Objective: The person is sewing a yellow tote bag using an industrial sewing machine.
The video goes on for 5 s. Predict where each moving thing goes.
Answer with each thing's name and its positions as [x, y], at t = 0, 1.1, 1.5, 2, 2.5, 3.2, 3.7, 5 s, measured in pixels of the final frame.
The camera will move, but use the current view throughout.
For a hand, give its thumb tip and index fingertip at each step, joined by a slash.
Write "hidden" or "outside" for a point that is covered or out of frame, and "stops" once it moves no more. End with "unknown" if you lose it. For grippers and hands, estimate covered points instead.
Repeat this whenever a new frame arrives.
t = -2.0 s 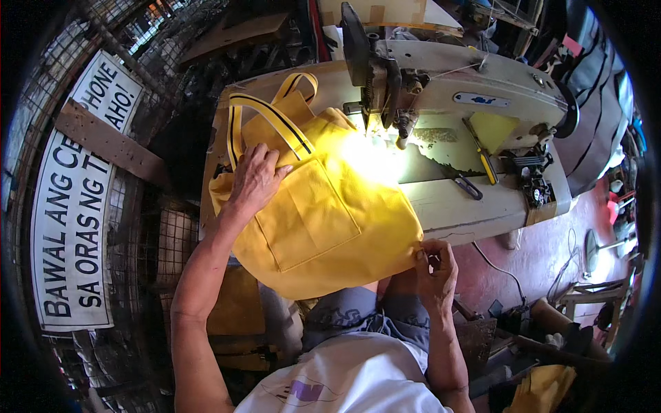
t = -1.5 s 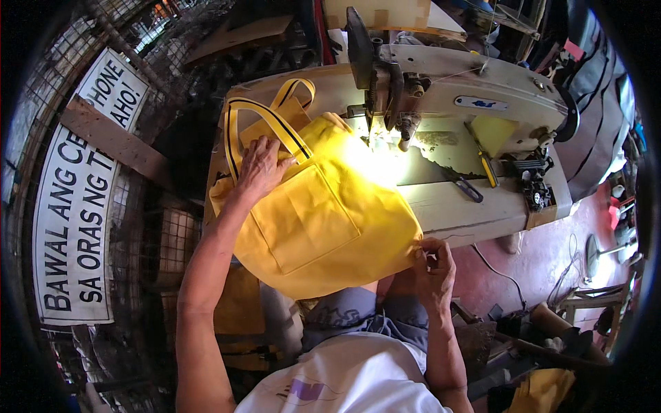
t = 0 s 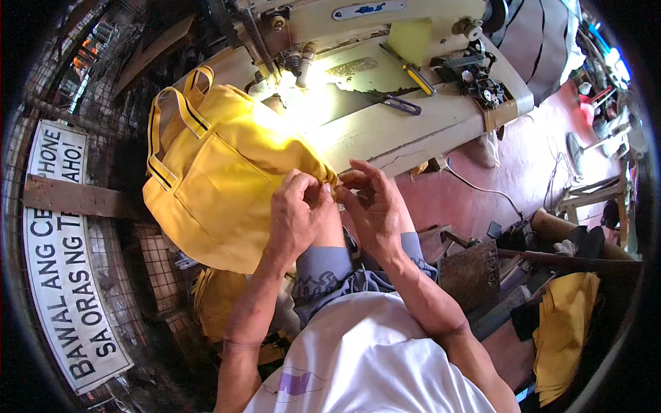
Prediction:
yellow tote bag with striped handles: [229, 184] [235, 176] [232, 174] [227, 172] [217, 250] [223, 269] [381, 312] [382, 232]
left hand: [327, 188]/[316, 189] [323, 179]/[306, 194] [322, 178]/[305, 193] [323, 189]/[311, 188] [150, 370]/[155, 353] [134, 350]/[142, 334] [159, 412]/[176, 391] [237, 181]/[241, 178]
right hand: [342, 193]/[353, 164] [341, 191]/[349, 181] [337, 196]/[344, 189] [339, 198]/[335, 199] [282, 155]/[266, 146] [285, 215]/[271, 178] [477, 238]/[493, 204] [498, 219]/[483, 217]

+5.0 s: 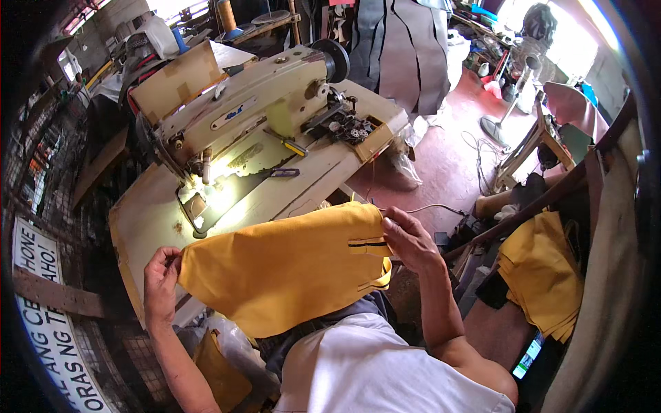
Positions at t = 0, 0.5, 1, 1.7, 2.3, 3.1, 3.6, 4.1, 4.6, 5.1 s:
yellow tote bag with striped handles: [287, 266] [291, 269] [290, 287] [265, 287] [274, 314] [314, 306] [310, 304] [324, 305] [325, 308] [331, 311]
left hand: [181, 258]/[183, 255] [178, 255]/[183, 252] [190, 260]/[194, 258] [176, 247]/[185, 242] [240, 290]/[209, 261] [264, 294]/[247, 260] [248, 271]/[252, 264] [272, 270]/[265, 272] [274, 264]/[269, 282] [274, 265]/[283, 283]
right hand: [385, 221]/[375, 227] [403, 272]/[371, 260] unknown

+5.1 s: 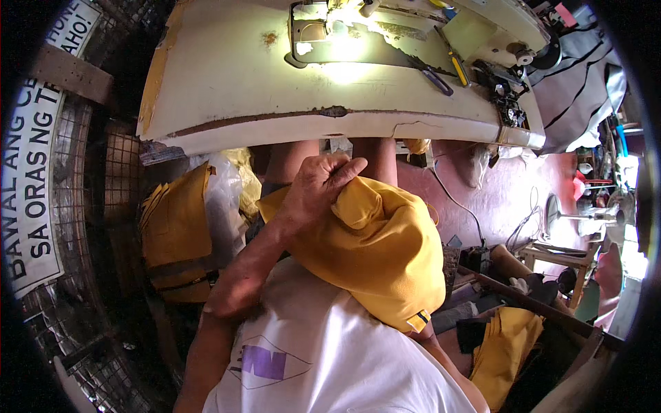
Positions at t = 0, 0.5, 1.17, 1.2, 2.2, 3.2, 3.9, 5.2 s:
yellow tote bag with striped handles: [372, 250] [368, 252] [373, 254] [372, 253] [361, 188] [345, 191] [352, 195] [330, 196]
left hand: [362, 162]/[348, 183] [392, 163]/[373, 165] [380, 174]/[366, 173] [378, 175]/[364, 173] [303, 151]/[301, 120] [300, 138]/[291, 121] [301, 130]/[310, 110] [213, 156]/[208, 135]
right hand: [387, 156]/[375, 141] [387, 190]/[378, 172] unknown

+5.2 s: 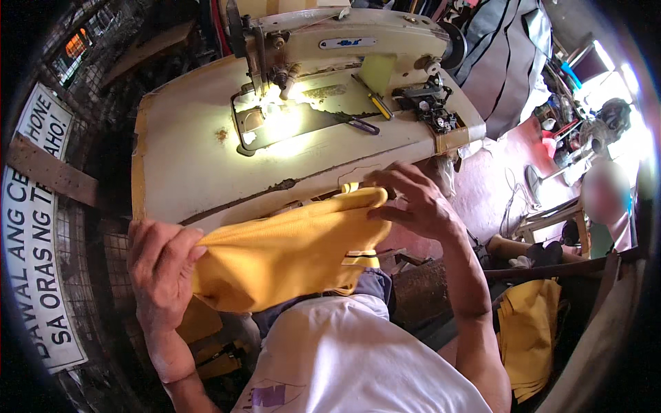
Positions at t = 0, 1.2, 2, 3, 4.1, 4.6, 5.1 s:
yellow tote bag with striped handles: [289, 251] [307, 242] [289, 247] [292, 250] [276, 259] [268, 268] [259, 278]
left hand: [201, 242]/[194, 229] [325, 245]/[331, 216] [338, 244]/[329, 231] [286, 241]/[288, 227] [256, 255]/[253, 246] [258, 251]/[211, 239] [346, 218]/[343, 191]
right hand: [373, 215]/[372, 187] [362, 231]/[372, 170] [360, 235]/[366, 219] [363, 231]/[344, 211] [309, 248]/[297, 231] [369, 221]/[373, 219] [338, 186]/[335, 154]

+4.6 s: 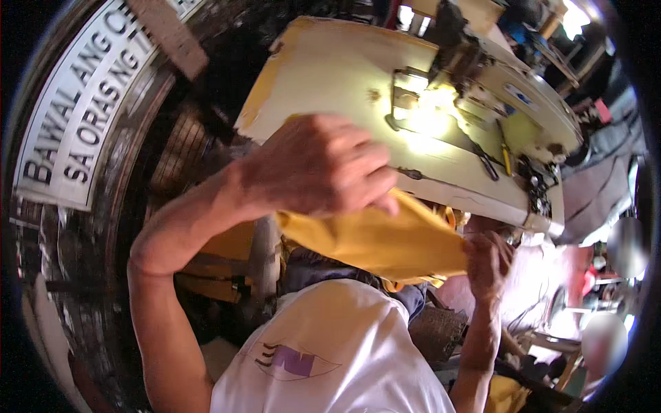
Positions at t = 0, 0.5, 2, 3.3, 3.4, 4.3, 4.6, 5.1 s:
yellow tote bag with striped handles: [372, 235] [363, 240] [388, 188] [372, 184] [373, 182] [380, 192] [381, 193] [401, 196]
left hand: [386, 215]/[352, 180] [498, 231]/[514, 210] [332, 98]/[323, 89] [307, 112]/[298, 98] [309, 109]/[301, 95] [342, 128]/[342, 114] stops
right hand: [464, 244]/[471, 244] [476, 202]/[484, 176] [493, 168]/[494, 172] [474, 161]/[481, 152] [483, 165]/[489, 155] [374, 124]/[375, 105] [364, 129]/[364, 120] [365, 124]/[364, 115]

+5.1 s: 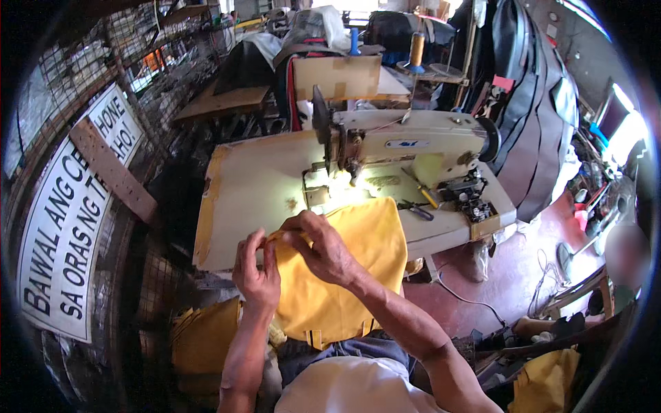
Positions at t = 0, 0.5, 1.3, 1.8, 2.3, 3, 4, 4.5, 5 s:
yellow tote bag with striped handles: [336, 279] [339, 282] [323, 289] [341, 282] [333, 281] [328, 266] [341, 271] [335, 275] [330, 277]
left hand: [272, 244]/[268, 232] [281, 251]/[280, 241] [229, 269]/[203, 240] [258, 232]/[267, 219] [281, 253]/[288, 234] [266, 247]/[276, 231] [304, 234]/[304, 221] [338, 230]/[341, 221] [268, 217]/[257, 209]
right hand: [287, 235]/[285, 228] [290, 243]/[292, 238] [519, 203]/[517, 192] [417, 215]/[420, 208] [296, 246]/[294, 215] [294, 271]/[287, 238] [388, 247]/[390, 217] [361, 230]/[357, 222] [354, 228]/[357, 224]

